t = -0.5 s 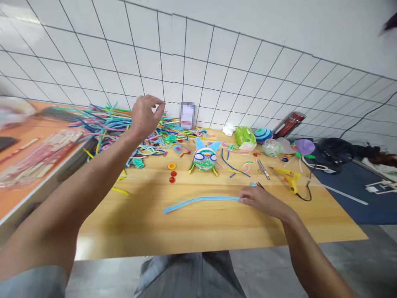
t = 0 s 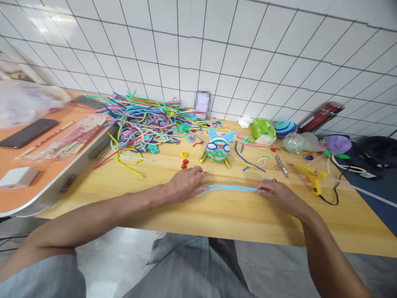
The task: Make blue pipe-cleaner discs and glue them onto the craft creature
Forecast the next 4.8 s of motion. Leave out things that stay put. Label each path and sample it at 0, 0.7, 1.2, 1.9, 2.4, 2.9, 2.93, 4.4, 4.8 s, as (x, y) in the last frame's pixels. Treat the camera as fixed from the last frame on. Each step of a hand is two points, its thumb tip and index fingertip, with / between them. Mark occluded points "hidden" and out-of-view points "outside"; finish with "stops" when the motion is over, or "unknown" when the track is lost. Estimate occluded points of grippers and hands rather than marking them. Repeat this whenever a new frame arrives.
light blue pipe cleaner: (231, 186) (244, 176) (237, 173) (235, 177) (255, 155) (271, 146) (272, 145) (241, 149) (240, 146)
light blue pipe cleaner: (231, 190) (230, 174) stops
left hand: (204, 186)/(207, 176) (207, 190)/(208, 191) (204, 180)/(202, 178) (203, 186)/(202, 191) (206, 167)/(206, 171) (221, 155)/(221, 159) (221, 155)/(221, 159) (222, 150)/(221, 155) (223, 141)/(219, 147)
right hand: (257, 190)/(257, 195) (282, 176)/(279, 177) (274, 171)/(272, 172) (257, 175)/(258, 161) (216, 161)/(216, 165) (228, 151)/(228, 154) (229, 151)/(228, 154) (230, 148)/(229, 153) (225, 143)/(226, 148)

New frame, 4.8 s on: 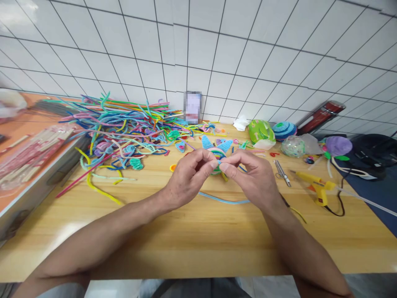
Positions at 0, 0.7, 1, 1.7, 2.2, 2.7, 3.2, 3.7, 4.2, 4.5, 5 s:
light blue pipe cleaner: (241, 169) (234, 181) (232, 186) (236, 188) (241, 192) (227, 197) (233, 197) (235, 196) (225, 198) (228, 198) (221, 199)
right hand: (221, 164)/(222, 170) (221, 168)/(221, 174) (217, 165)/(219, 170) (219, 168)/(220, 173) (216, 168)/(222, 174) (213, 167)/(219, 173) (212, 170)/(220, 177) (214, 167)/(220, 174) (215, 165)/(221, 174) (212, 169)/(219, 176) (213, 163)/(220, 171)

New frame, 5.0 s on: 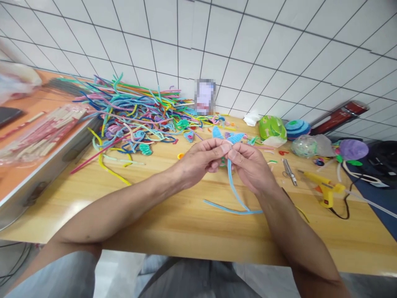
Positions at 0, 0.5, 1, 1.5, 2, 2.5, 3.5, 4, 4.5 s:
light blue pipe cleaner: (233, 187) (239, 186) (241, 185) (240, 185) (236, 186) (244, 191) (235, 174) (228, 162) (224, 138)
left hand: (237, 143)/(224, 153) (236, 154)/(224, 156) (231, 155)/(223, 154) (236, 145)/(224, 154) (238, 151)/(225, 154) (224, 156)/(220, 159) (234, 137)/(219, 141) (224, 127)/(215, 134) (220, 142)/(217, 147)
right hand: (229, 151)/(232, 161) (227, 155)/(229, 164) (228, 156)/(232, 166) (229, 153)/(230, 161) (228, 152)/(228, 161) (223, 157)/(227, 165) (227, 143)/(225, 145) (221, 136)/(220, 140) (225, 143)/(223, 148)

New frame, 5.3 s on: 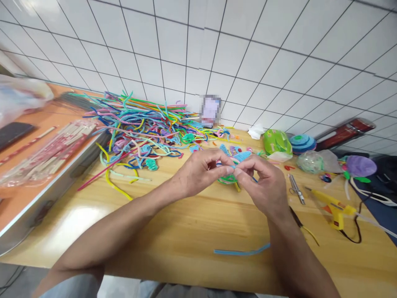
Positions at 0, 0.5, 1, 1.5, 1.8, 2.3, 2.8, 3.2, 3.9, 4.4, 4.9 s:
light blue pipe cleaner: (236, 167) (237, 178) (227, 161) (225, 159) (227, 159) (228, 161) (234, 177) (228, 160) (229, 161) (232, 160) (234, 176)
left hand: (236, 169)/(231, 172) (233, 157)/(226, 163) (225, 162)/(225, 167) (229, 154)/(224, 160) (229, 157)/(227, 164) (227, 160)/(223, 166) (230, 156)/(224, 162) (226, 160)/(226, 164) (228, 158)/(226, 163) (228, 160)/(226, 164) (233, 157)/(226, 163)
right hand: (236, 168)/(237, 175) (231, 162)/(229, 166) (229, 163)/(230, 168) (226, 161)/(225, 164) (228, 162)/(227, 166) (228, 163)/(226, 166) (226, 160)/(226, 164) (229, 161)/(229, 165) (229, 160)/(229, 164) (234, 160)/(231, 163) (231, 162)/(230, 165)

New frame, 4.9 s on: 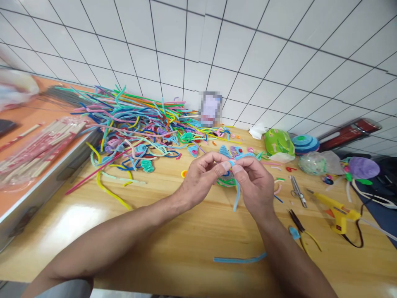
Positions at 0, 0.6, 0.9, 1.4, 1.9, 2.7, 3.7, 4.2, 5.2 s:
light blue pipe cleaner: (237, 182) (232, 164) (231, 165) (231, 166) (231, 163) (231, 163) (232, 165) (230, 163) (230, 162)
left hand: (237, 163)/(228, 168) (230, 165)/(228, 169) (237, 163)/(227, 165) (229, 167)/(228, 171) (237, 164)/(226, 167) (235, 164)/(227, 165) stops

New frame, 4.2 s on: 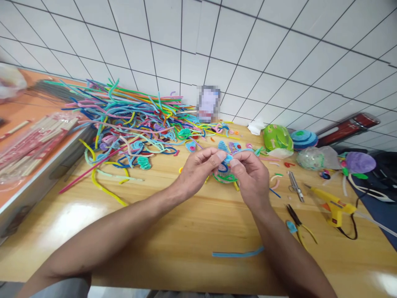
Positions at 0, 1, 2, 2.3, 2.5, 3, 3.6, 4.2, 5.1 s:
light blue pipe cleaner: (228, 159) (228, 158) (227, 158) (229, 158) (229, 159) (228, 158) (231, 161) (225, 200) (221, 199)
left hand: (231, 154)/(225, 163) (232, 157)/(224, 160) (235, 159)/(224, 161) (232, 159)/(225, 162) (232, 163)/(228, 162) (237, 160)/(225, 162) (236, 165)/(230, 166) (228, 206)/(219, 205) (224, 201)/(217, 199)
right hand: (228, 159)/(230, 164) (226, 160)/(227, 163) (229, 161)/(229, 164) (230, 161)/(230, 165) (233, 161)/(233, 166) (231, 160)/(230, 165) (231, 163)/(232, 168) (228, 201)/(226, 205) (223, 198)/(222, 201)

